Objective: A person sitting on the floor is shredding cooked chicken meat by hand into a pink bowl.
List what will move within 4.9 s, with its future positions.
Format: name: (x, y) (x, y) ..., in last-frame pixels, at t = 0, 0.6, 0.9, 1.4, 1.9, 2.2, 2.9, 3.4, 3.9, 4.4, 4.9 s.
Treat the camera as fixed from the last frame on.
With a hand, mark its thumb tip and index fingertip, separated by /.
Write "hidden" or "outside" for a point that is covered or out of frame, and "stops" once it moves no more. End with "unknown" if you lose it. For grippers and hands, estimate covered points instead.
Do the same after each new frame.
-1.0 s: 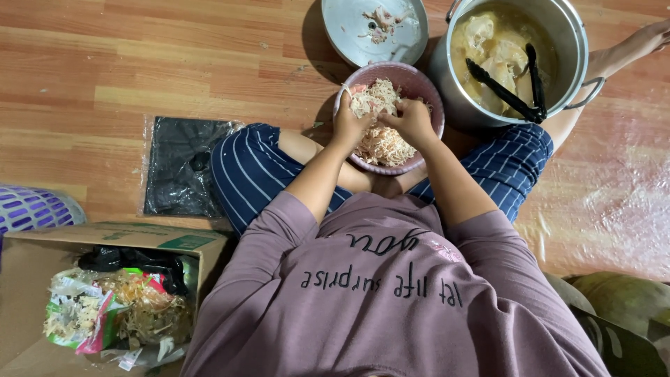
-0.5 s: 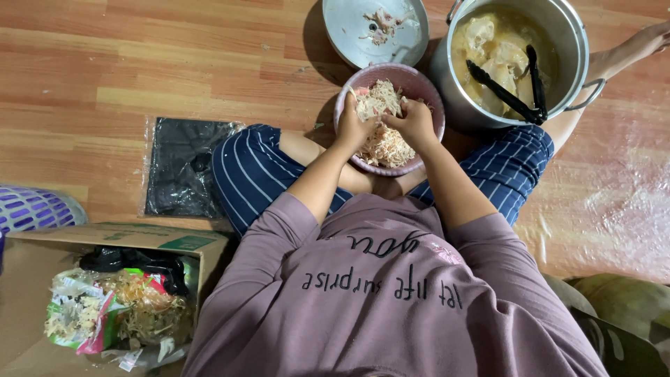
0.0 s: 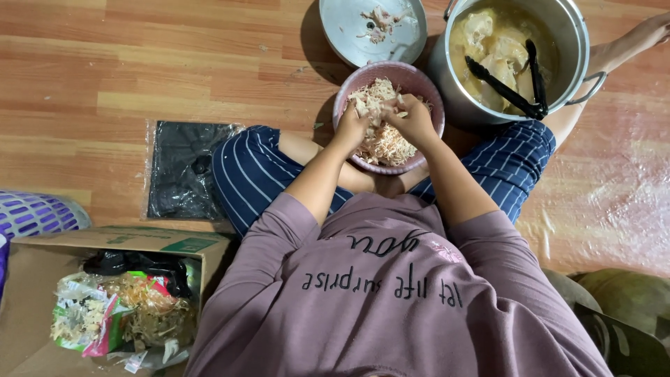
left hand: (377, 119)/(358, 102) (376, 112)/(375, 109) (369, 112)/(364, 104) (369, 116)/(365, 106) (371, 120)/(371, 108) (370, 119)/(363, 104) (368, 125)/(371, 105) (365, 117)/(360, 102) (371, 118)/(369, 104) (371, 121)/(368, 107) (375, 116)/(367, 116)
right hand: (384, 115)/(392, 106) (376, 123)/(381, 119) (389, 108)/(389, 105) (382, 121)/(388, 114) (382, 118)/(387, 114) (382, 118)/(388, 116) (389, 107)/(389, 105) (394, 112)/(389, 106) (382, 117)/(383, 115) (396, 107)/(394, 107) (389, 114)/(392, 113)

